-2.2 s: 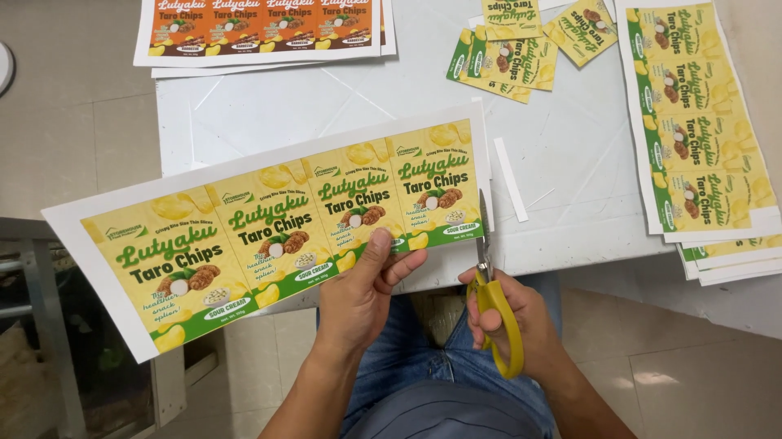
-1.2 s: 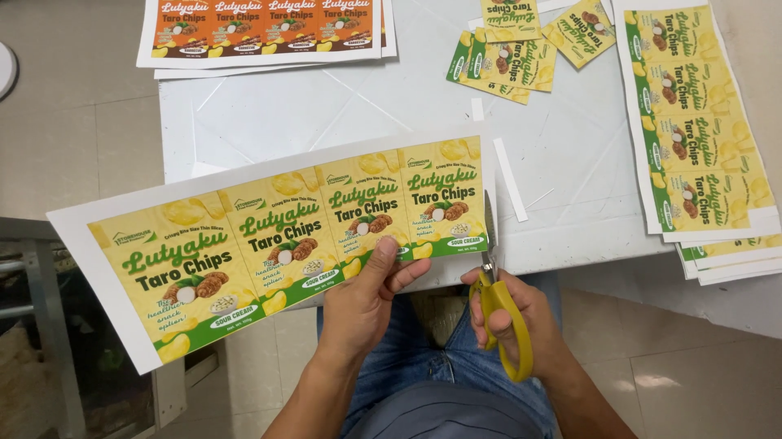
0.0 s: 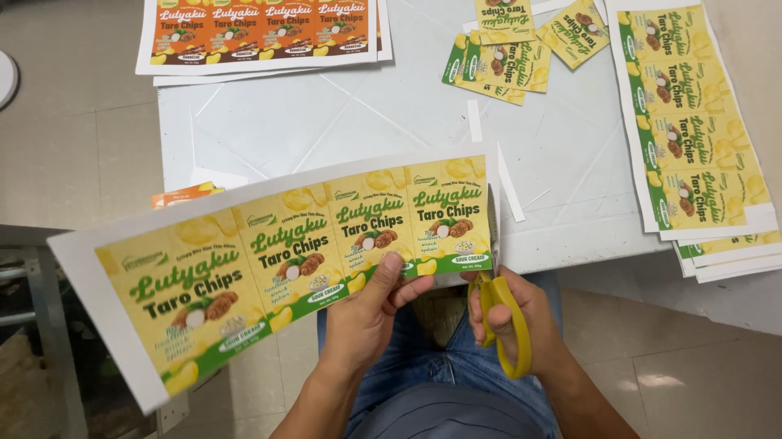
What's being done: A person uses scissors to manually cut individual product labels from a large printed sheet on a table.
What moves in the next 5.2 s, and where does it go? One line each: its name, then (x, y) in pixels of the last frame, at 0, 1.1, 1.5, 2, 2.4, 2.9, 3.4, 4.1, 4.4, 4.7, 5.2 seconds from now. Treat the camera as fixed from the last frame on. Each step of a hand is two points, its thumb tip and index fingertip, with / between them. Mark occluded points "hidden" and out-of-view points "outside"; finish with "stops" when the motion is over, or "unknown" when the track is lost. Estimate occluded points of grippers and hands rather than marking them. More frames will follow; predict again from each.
yellow-green sheet of four taro chips labels: (305, 259) (314, 263) (314, 265) (314, 270) (313, 264) (349, 145) (346, 124) (365, 141) (367, 143) (366, 144) (360, 146)
yellow-handled scissors: (496, 279) (504, 277) (505, 274) (502, 270) (493, 259) (494, 262) (475, 322) (467, 306) stops
left hand: (395, 258)/(401, 253) (401, 272)/(413, 262) (403, 275)/(420, 266) (399, 280)/(397, 251) (394, 276)/(397, 257) (318, 193)/(308, 185) (324, 186)/(305, 150) (342, 196)/(331, 166) (344, 198)/(332, 169) (343, 199)/(332, 171) (340, 203)/(326, 176)
right hand: (496, 314)/(458, 281) (474, 304)/(464, 276) (476, 300)/(467, 280) (474, 303)/(463, 266) (466, 288)/(466, 277) (548, 253)/(451, 285) (491, 362)/(447, 325) (480, 349)/(438, 306) (478, 350)/(434, 306) (479, 349)/(435, 305) (473, 346)/(435, 306)

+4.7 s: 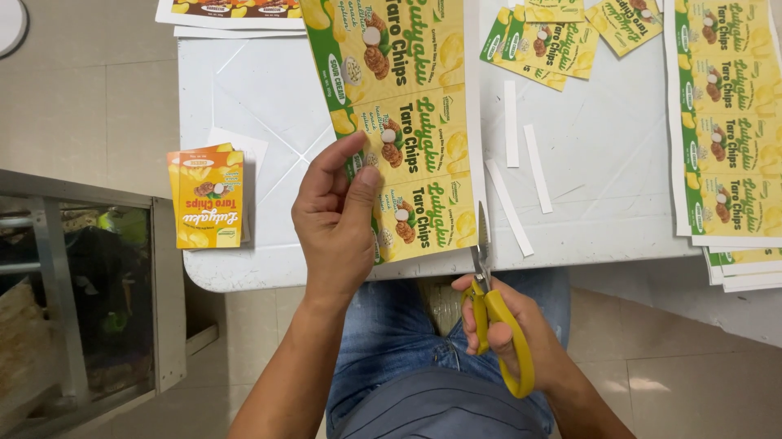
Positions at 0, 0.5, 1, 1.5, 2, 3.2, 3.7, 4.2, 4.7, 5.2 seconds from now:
yellow-green sheet of four taro chips labels: (402, 112) (395, 115) (397, 116) (394, 116) (395, 114) (397, 114) (410, 130) (410, 131) (420, 137) (422, 149)
left hand: (373, 170)/(362, 139) (369, 174)/(355, 144) (369, 174)/(356, 144) (369, 175)/(357, 145) (371, 176)/(325, 131) (380, 157)/(380, 130) (392, 177)/(396, 154) (392, 178)/(396, 154) (399, 185)/(403, 160) (402, 196)/(407, 169)
right hand: (501, 337)/(451, 289) (494, 333)/(451, 290) (487, 332)/(452, 292) (479, 331)/(454, 292) (471, 329)/(456, 291) (480, 331)/(467, 292) (491, 325)/(462, 292) (480, 330)/(463, 293) (491, 328)/(474, 315) (492, 328)/(474, 318)

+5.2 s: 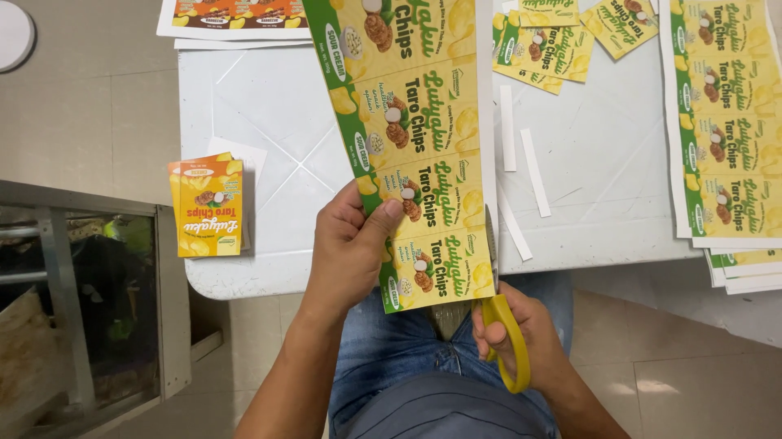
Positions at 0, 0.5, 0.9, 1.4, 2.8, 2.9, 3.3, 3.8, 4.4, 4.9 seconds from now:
yellow-green sheet of four taro chips labels: (418, 156) (418, 157) (426, 171) (433, 178) (429, 195) (429, 198) (431, 198) (431, 199) (443, 226) (444, 223)
yellow-handled scissors: (497, 296) (499, 294) (503, 296) (506, 295) (507, 293) stops
left hand: (399, 203)/(404, 176) (400, 202)/(404, 176) (407, 213)/(414, 192) (410, 222)/(418, 203) (416, 199)/(423, 181) (416, 202)/(425, 185) (418, 203)/(427, 188) (419, 203)/(428, 186) (429, 225)/(438, 215) (430, 224)/(437, 217)
right hand: (492, 334)/(475, 324) (485, 334)/(472, 317) (478, 327)/(471, 314) (472, 327)/(468, 299) (475, 334)/(467, 286) (473, 337)/(466, 284) (472, 337)/(468, 288) (474, 339)/(470, 288) (467, 330)/(466, 282) (470, 325)/(470, 280)

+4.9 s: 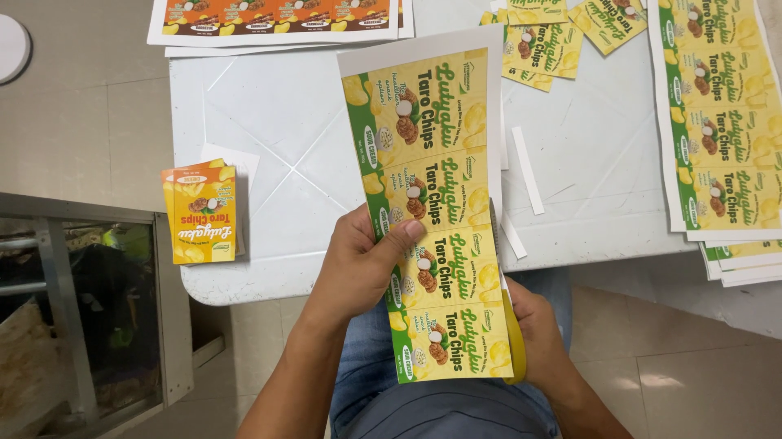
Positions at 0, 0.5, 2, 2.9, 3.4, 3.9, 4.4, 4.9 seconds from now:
yellow-green sheet of four taro chips labels: (434, 224) (431, 219) (441, 251) (440, 253) (441, 251) (440, 249) (450, 266) (449, 262)
left hand: (419, 225)/(427, 218) (412, 181)/(417, 190) (413, 214)/(424, 213) (413, 216)/(422, 215) (414, 215)/(425, 215) (414, 215)/(425, 215) (421, 228)/(432, 229) (422, 228)/(433, 228)

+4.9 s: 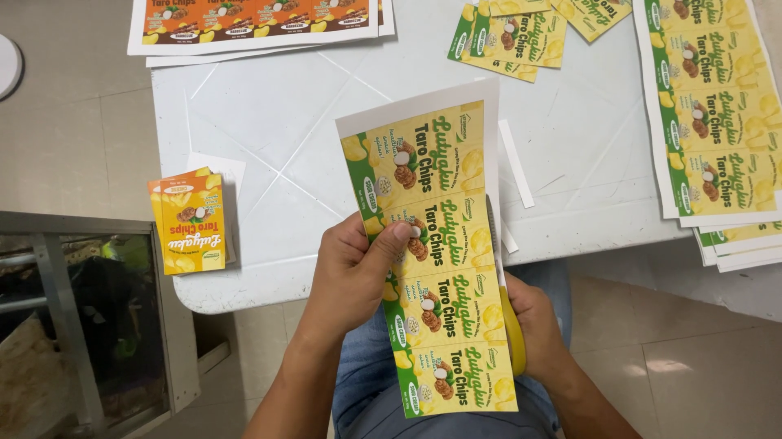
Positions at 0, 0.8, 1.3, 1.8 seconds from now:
yellow-green sheet of four taro chips labels: (435, 261) (441, 280) (439, 276) (442, 287)
left hand: (406, 227)/(417, 227) (412, 242)/(420, 248) (411, 243)/(421, 243) (415, 217)/(424, 220)

